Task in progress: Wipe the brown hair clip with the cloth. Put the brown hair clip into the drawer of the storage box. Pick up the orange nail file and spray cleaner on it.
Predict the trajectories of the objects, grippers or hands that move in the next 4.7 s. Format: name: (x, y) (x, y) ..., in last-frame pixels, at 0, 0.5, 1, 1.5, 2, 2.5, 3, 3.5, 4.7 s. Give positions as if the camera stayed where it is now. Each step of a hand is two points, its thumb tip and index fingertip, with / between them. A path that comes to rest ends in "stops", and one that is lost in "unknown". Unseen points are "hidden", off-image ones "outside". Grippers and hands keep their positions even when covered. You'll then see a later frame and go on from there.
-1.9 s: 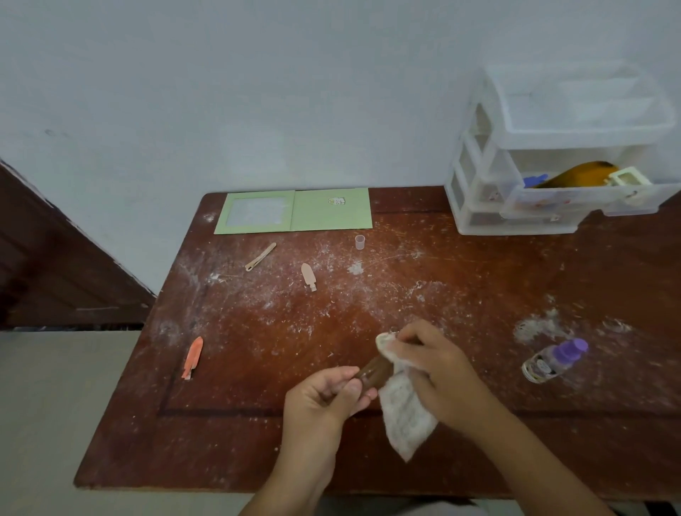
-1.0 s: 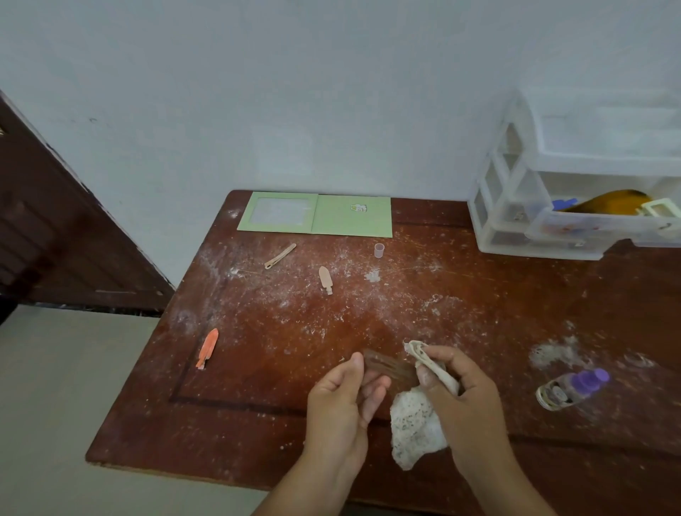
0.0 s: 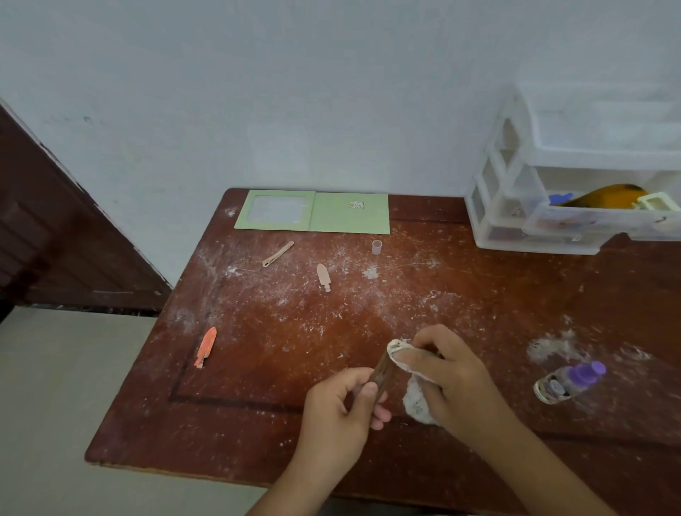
brown hair clip: (382, 373) (393, 387) (388, 365) (519, 225) (578, 201) (563, 202) (563, 202) hidden hidden
white cloth: (416, 389) (426, 403) (443, 378) (451, 368) stops
orange nail file: (205, 347) (205, 347) (205, 347) (205, 347) (205, 347) (205, 347) (205, 347) (211, 350) (223, 397)
spray bottle with purple top: (568, 383) (568, 383) (568, 383) (568, 383) (561, 386) (554, 389) (402, 356) (344, 390) (263, 406)
left hand: (369, 380)/(394, 391) (371, 388)/(396, 402) (377, 376)/(391, 366) (506, 233)/(521, 231) (595, 185)/(568, 204) (462, 310)/(450, 304) (254, 358)/(233, 353) (197, 398)/(189, 391) (223, 407)/(229, 408)
right hand: (408, 358)/(390, 348) (421, 353)/(400, 342) (434, 347)/(445, 313) (601, 222)/(598, 210) (611, 214)/(618, 215) (535, 394)/(557, 352) (378, 358)/(387, 337) (322, 392)/(334, 337) (231, 412)/(220, 361)

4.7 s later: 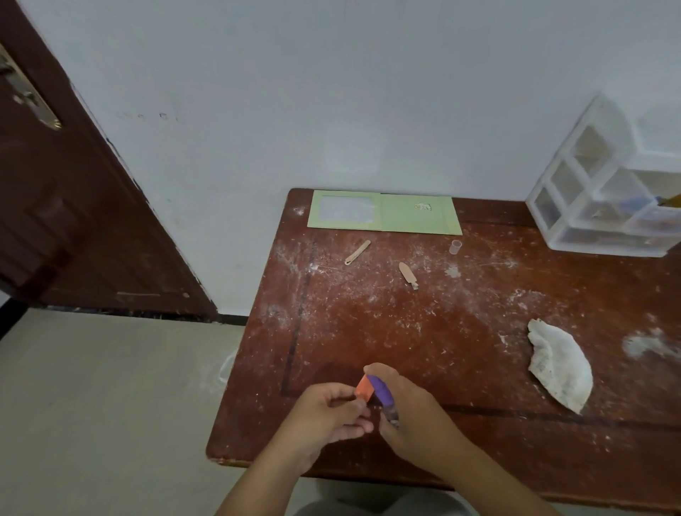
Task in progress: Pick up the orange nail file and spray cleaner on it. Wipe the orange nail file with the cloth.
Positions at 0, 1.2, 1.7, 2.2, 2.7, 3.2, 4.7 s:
white cloth: (561, 365) (561, 365) (561, 365) (561, 365) (561, 365) (561, 365) (567, 341)
orange nail file: (364, 389) (368, 392) (366, 388) (360, 392) (359, 386) (407, 378) (554, 365)
spray bottle with purple top: (385, 400) (410, 418) (395, 421) (390, 418) (409, 406) (590, 370) outside
left hand: (364, 399)/(374, 399) (351, 399)/(366, 395) (357, 404)/(357, 391) (351, 402)/(350, 393) (340, 393)/(343, 385) (387, 388)/(391, 380) (540, 369)/(572, 372)
right hand: (373, 404)/(356, 354) (382, 426)/(379, 380) (373, 420)/(367, 377) (365, 415)/(364, 389) (382, 407)/(384, 373) (542, 361)/(555, 357) (566, 355)/(549, 340)

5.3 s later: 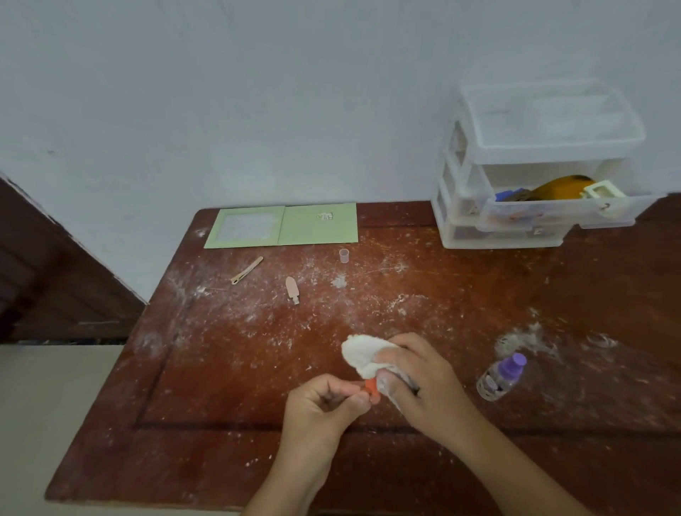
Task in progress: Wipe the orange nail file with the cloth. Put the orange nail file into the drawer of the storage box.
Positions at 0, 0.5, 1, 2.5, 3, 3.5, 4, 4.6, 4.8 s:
white cloth: (370, 359) (406, 363) (443, 355) (425, 353) (409, 418) (398, 368) (403, 358) stops
orange nail file: (371, 388) (379, 376) (384, 372) (374, 382) (362, 387) (352, 391) (455, 232) (531, 203) (517, 207)
left hand: (372, 395)/(369, 403) (366, 389)/(381, 386) (364, 396)/(373, 393) (371, 369)/(384, 384) (392, 402)/(389, 436) (352, 379)/(365, 383) (461, 220)/(456, 247) (526, 181)/(520, 188) (490, 196)/(490, 187)
right hand: (379, 366)/(369, 354) (394, 370)/(396, 357) (445, 365)/(435, 338) (422, 359)/(398, 339) (398, 384)/(379, 383) (393, 352)/(388, 332) (548, 217)/(554, 212) (561, 219)/(559, 231) (552, 199)/(554, 200)

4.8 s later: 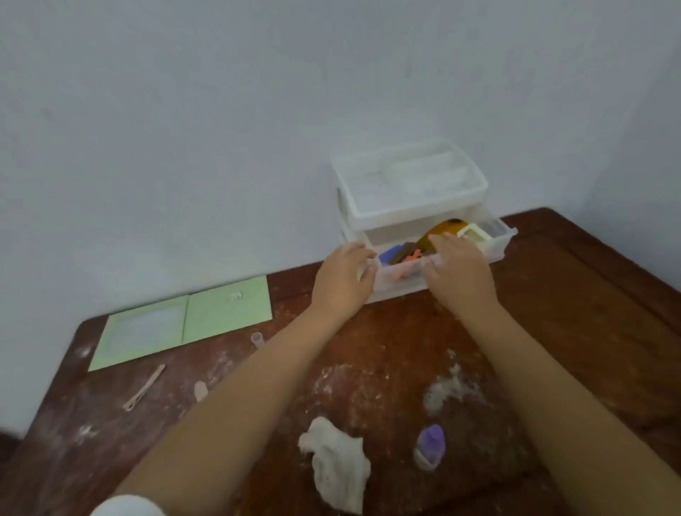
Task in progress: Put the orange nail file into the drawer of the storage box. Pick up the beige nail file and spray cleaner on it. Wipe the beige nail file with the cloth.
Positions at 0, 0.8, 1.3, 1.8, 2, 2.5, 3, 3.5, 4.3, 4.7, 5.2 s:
white cloth: (337, 463) (337, 463) (337, 463) (337, 463) (337, 463) (337, 463) (337, 463) (337, 463) (337, 463) (337, 463) (314, 440)
beige nail file: (200, 390) (200, 390) (201, 392) (193, 414) (185, 456) (194, 501) (196, 500) (173, 508) (181, 504) (238, 496) (262, 501)
spray bottle with purple top: (429, 448) (429, 448) (403, 424) (221, 466) (182, 504) (204, 513) (217, 509) outside (277, 455) (447, 424) (447, 443)
left hand: (372, 263)/(373, 251) (164, 471)/(158, 450) (212, 406)/(197, 386) (168, 425)/(180, 414) (169, 475)/(168, 469) outside outside outside outside outside/(212, 510) outside
right hand: (425, 257)/(431, 252) (366, 472)/(402, 472) (381, 414)/(403, 408) (219, 468)/(216, 416) (190, 499)/(170, 451) (200, 515)/(178, 465) outside/(189, 464) outside/(160, 475) (255, 457)/(273, 396) (423, 420)/(456, 386) (304, 449)/(308, 417)

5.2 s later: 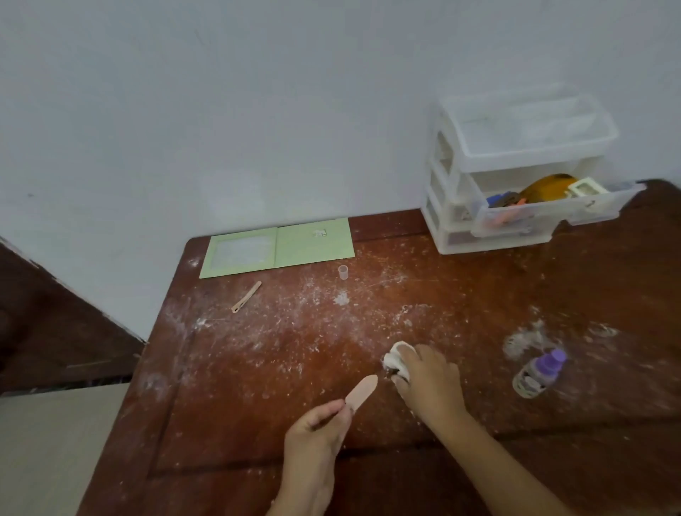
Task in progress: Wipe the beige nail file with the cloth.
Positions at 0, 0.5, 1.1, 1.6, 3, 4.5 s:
white cloth: (399, 361) (376, 404) (424, 394) (413, 411) (416, 412) (459, 435)
beige nail file: (361, 394) (372, 397) (389, 402) hidden hidden (430, 434)
left hand: (351, 415)/(349, 408) (383, 413)/(386, 409) (377, 414)/(380, 413) (387, 416)/(399, 419) (391, 413)/(399, 433) (441, 429)/(448, 474)
right hand: (392, 365)/(396, 341) (384, 417)/(360, 390) (431, 395)/(413, 380) (419, 411)/(400, 391) (431, 404)/(412, 390) (420, 404)/(399, 395)

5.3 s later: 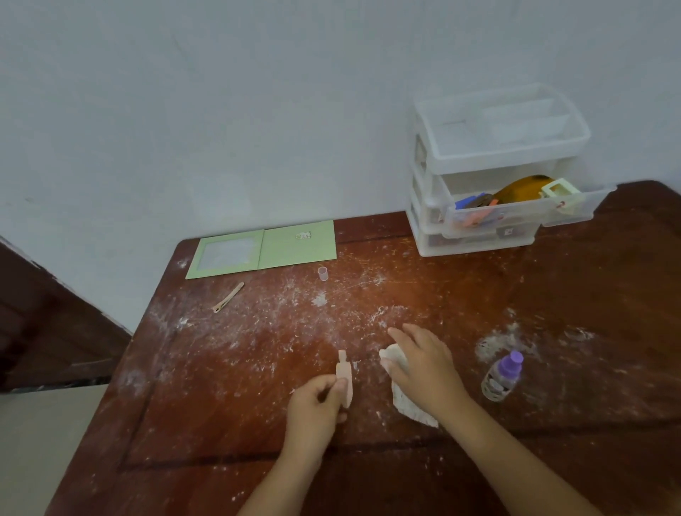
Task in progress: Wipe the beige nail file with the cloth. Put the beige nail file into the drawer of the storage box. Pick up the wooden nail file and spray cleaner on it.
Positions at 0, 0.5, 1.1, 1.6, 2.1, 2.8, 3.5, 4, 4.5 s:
white cloth: (404, 388) (409, 374) stops
beige nail file: (344, 379) (466, 214) (485, 204) stops
thin wooden nail file: (228, 297) (228, 297) (228, 297) (228, 297) (228, 297) (233, 295) (255, 351) (247, 353) (253, 340)
spray bottle with purple top: (502, 376) (502, 376) (502, 376) (494, 371) (305, 328) (275, 357) (265, 380) (273, 360) (276, 352)
left hand: (341, 380)/(355, 398) (473, 198)/(471, 190) (490, 192)/(477, 196) (408, 300)/(404, 263) (212, 319)/(201, 311) (217, 299)/(218, 300) (240, 363)/(240, 358) (231, 370)/(223, 362) (235, 354)/(231, 347)
right hand: (379, 352)/(385, 318) (532, 203)/(544, 204) (531, 215)/(546, 203) (469, 375)/(484, 354) (291, 338)/(311, 297) (265, 366)/(262, 318) (252, 384)/(248, 340) (259, 363)/(257, 326) (261, 356)/(255, 319)

